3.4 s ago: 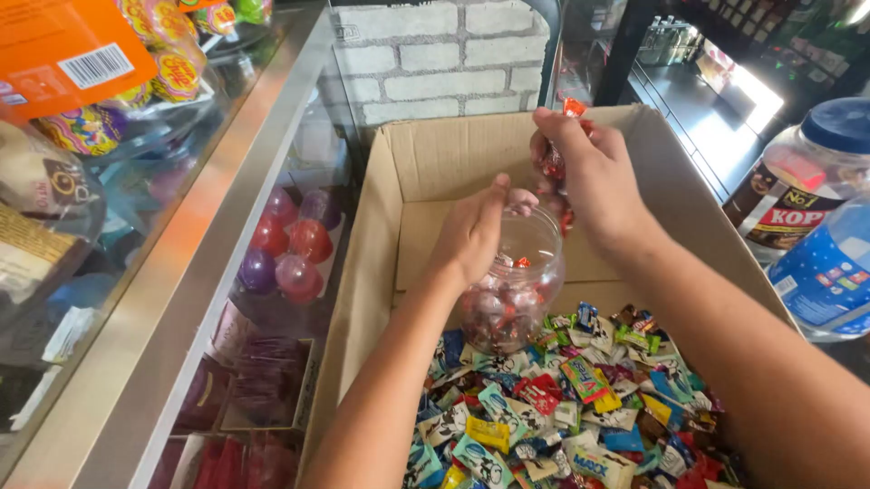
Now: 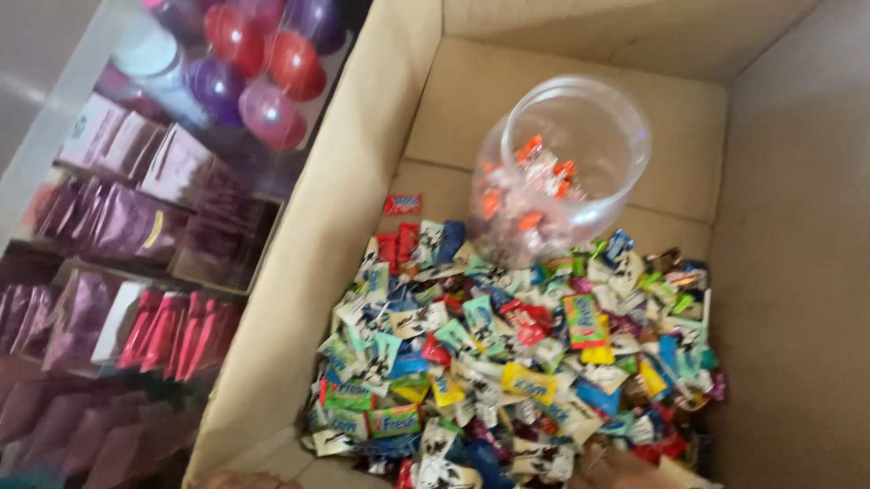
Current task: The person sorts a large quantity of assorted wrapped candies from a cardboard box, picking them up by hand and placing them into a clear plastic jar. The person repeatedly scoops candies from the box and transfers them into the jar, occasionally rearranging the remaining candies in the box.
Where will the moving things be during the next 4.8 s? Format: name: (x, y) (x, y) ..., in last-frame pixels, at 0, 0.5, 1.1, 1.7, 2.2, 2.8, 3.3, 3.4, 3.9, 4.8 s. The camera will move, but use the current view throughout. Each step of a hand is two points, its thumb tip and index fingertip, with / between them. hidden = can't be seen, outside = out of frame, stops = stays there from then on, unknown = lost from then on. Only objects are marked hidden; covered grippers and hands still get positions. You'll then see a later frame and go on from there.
clear plastic jar: (557, 170) (557, 170) (557, 170) (557, 170) (557, 170) (557, 170) (557, 170) (557, 170) (597, 133) (440, 88)

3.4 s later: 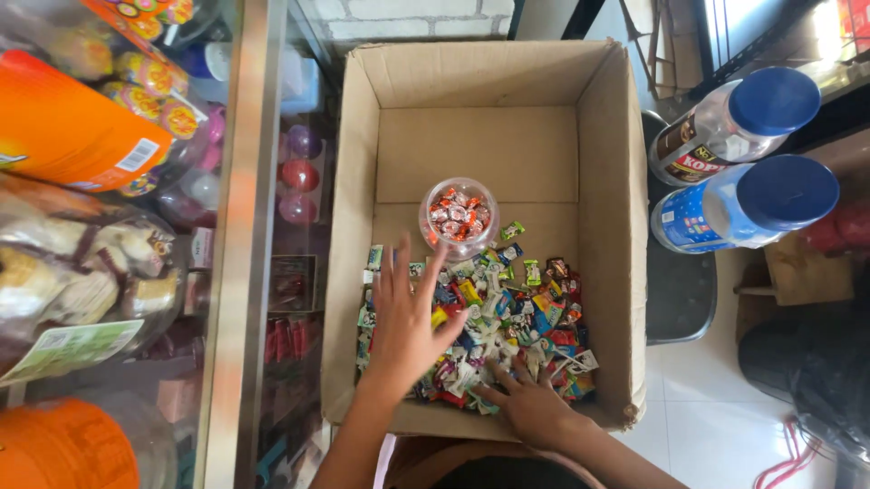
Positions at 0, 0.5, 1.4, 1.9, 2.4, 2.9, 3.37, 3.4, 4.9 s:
clear plastic jar: (458, 217) (459, 204) (381, 190) stops
handful of green and white candies: hidden hidden hidden (511, 265) (489, 253) (508, 181) (504, 107) stops
left hand: (468, 312)/(440, 245) (472, 228)/(460, 154) (501, 272)/(504, 227) (498, 283)/(501, 259) (492, 265)/(497, 246) (504, 180)/(502, 157) (500, 130)/(490, 117) (494, 135)/(485, 123) (477, 251)/(482, 243)
right hand: (498, 423)/(476, 388) (501, 405)/(486, 366) (517, 299)/(546, 261) (527, 292)/(538, 270) (531, 249)/(510, 241) (549, 184)/(535, 168) (582, 119)/(561, 121) (581, 123)/(565, 124) (520, 281)/(520, 275)

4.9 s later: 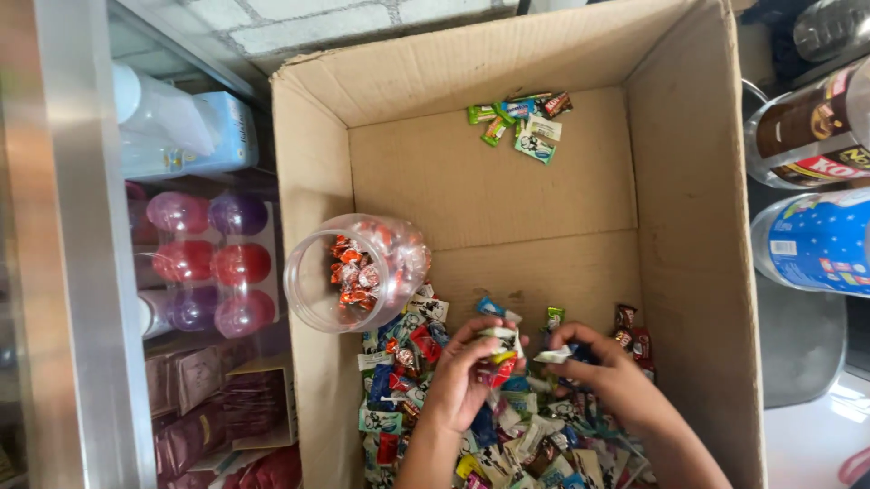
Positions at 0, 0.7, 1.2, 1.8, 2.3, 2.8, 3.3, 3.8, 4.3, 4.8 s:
handful of assorted candies: (499, 353) (492, 243) (452, 117) (449, 128) (449, 128) (449, 128) (449, 128) (449, 128) (449, 128) hidden
handful of assorted candies: (560, 353) (562, 251) (556, 135) hidden hidden hidden hidden hidden hidden hidden
orange-wrapped candy: hidden hidden hidden (552, 121) (331, 297) hidden hidden hidden hidden hidden
handful of assorted candies: hidden hidden hidden hidden hidden hidden (501, 362) (507, 323) (525, 224) (544, 127)
orange-wrapped candy: hidden hidden hidden hidden hidden hidden hidden (463, 335) (467, 247) (544, 132)
left hand: (493, 342)/(497, 324) (466, 229)/(495, 207) (401, 124)/(423, 96) (493, 188)/(485, 151) (385, 293)/(434, 255) (486, 376)/(463, 308) (493, 372)/(482, 346) (467, 303)/(492, 277) (453, 218)/(481, 182) (517, 107)/(523, 79)
right hand: (555, 365)/(554, 352) (568, 247)/(560, 226) (611, 105)/(574, 90) (545, 120)/(539, 106) (340, 313)/(330, 287) (512, 342)/(545, 314) (503, 360)/(504, 351) (546, 302)/(522, 303) (589, 218)/(575, 207) (669, 113)/(630, 103)

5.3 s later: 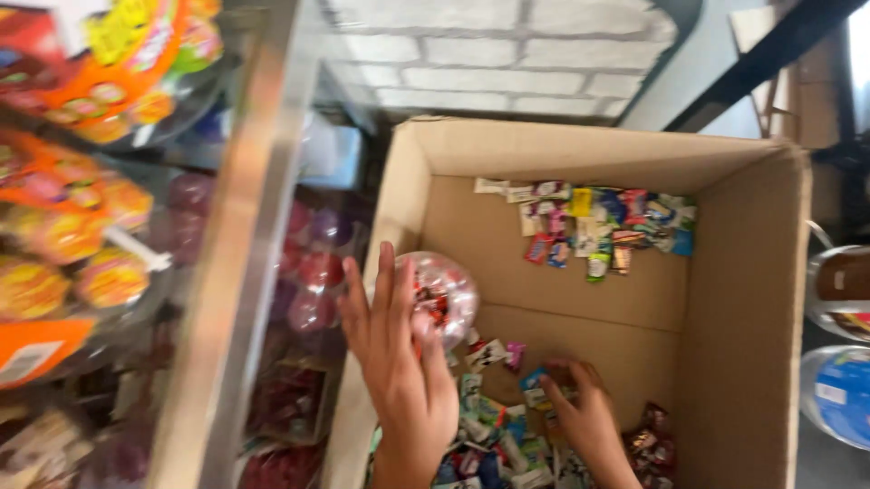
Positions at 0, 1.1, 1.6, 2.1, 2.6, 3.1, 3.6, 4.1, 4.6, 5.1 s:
handful of assorted candies: hidden (540, 461) (539, 475) (546, 471) (561, 472) (589, 340) (630, 278) (610, 230) stops
left hand: (425, 317)/(409, 259) (535, 465)/(522, 441) (500, 467)/(512, 451) (526, 474)/(522, 466) (505, 438)/(529, 443) (519, 316)/(538, 305) (529, 256)/(579, 227) (510, 209)/(541, 170) (545, 411)/(525, 384) (550, 439)/(550, 433)
right hand: (548, 378)/(553, 363) (533, 484)/(556, 444) (576, 478)/(560, 459) (580, 483)/(583, 473) (628, 463)/(604, 452) (650, 339)/(633, 317) (725, 285)/(669, 249) (832, 271)/(741, 207) (579, 412)/(612, 402) (559, 439)/(569, 426)

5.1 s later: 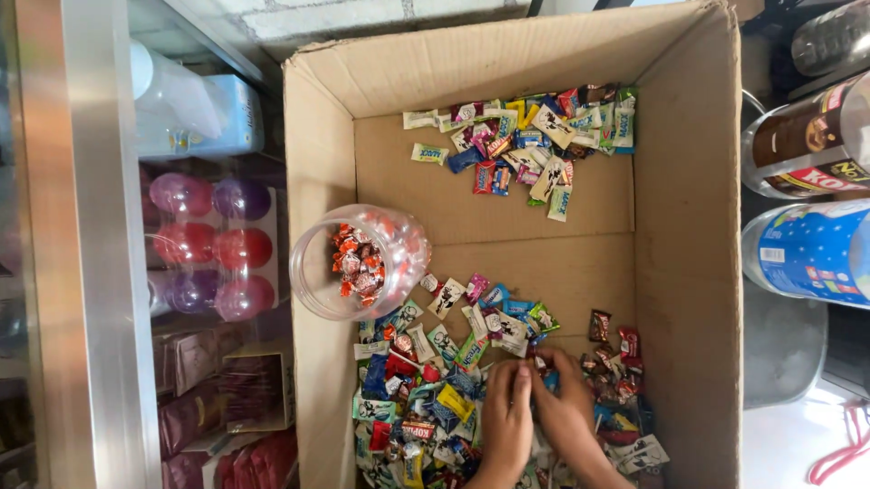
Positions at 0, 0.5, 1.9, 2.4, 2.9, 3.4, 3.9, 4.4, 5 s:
handful of assorted candies: (537, 374) (530, 403) (578, 140) (568, 163) stops
orange-wrapped candy: hidden hidden (611, 110) (608, 56) (650, 32) (446, 214) hidden hidden hidden
left hand: (522, 371)/(522, 365) (492, 375)/(514, 359) (539, 120)/(496, 68) (509, 97)/outside (508, 122)/outside (327, 238)/(179, 182) (322, 301)/(313, 259) (517, 335)/(508, 307) (528, 388)/(525, 365)
right hand: (532, 368)/(540, 353) (540, 382)/(540, 369) (623, 97)/(634, 65) (591, 73)/(621, 13) (629, 50)/outside (460, 204)/(486, 165) (457, 235)/(463, 203) (523, 339)/(540, 315) (529, 374)/(538, 354)

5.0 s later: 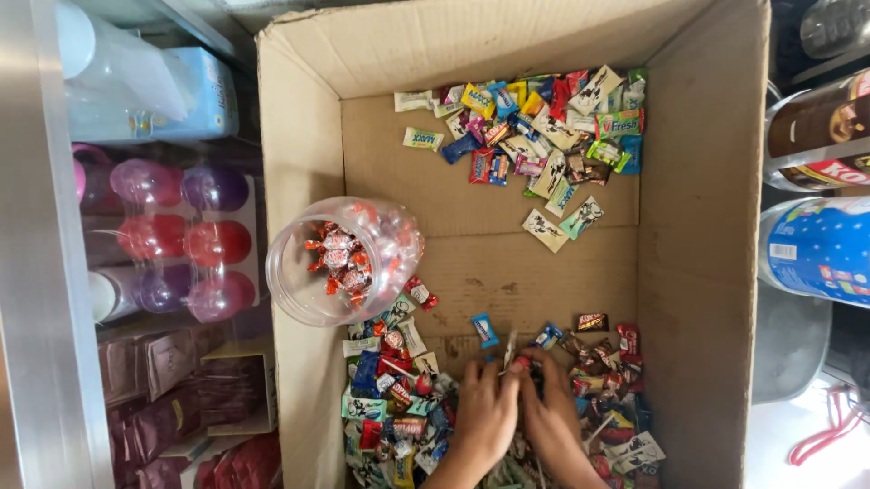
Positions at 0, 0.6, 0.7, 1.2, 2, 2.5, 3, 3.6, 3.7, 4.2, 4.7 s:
handful of assorted candies: (517, 367) (506, 404) (512, 401) (568, 242) (559, 180) (551, 185) (540, 200) (508, 193) (478, 168) stops
orange-wrapped candy: hidden hidden hidden hidden hidden hidden hidden (516, 174) (516, 174) (478, 176) hidden
left hand: (517, 389)/(514, 365) (497, 414)/(499, 397) (500, 412)/(507, 399) (529, 229)/(538, 198) (468, 179)/(504, 141) (479, 206)/(511, 162) (513, 195)/(568, 169) (433, 181)/(452, 142) (410, 161)/(418, 112) (463, 305)/(453, 284) (453, 297)/(439, 279)
right hand: (518, 374)/(527, 353) (519, 405)/(521, 386) (528, 398)/(530, 379) (614, 213)/(604, 200) (666, 155)/(639, 114) (682, 138)/(640, 100) (696, 68)/(596, 34) (579, 176)/(582, 167) (528, 188)/(550, 169) (482, 196)/(490, 166) (442, 228)/(458, 200)

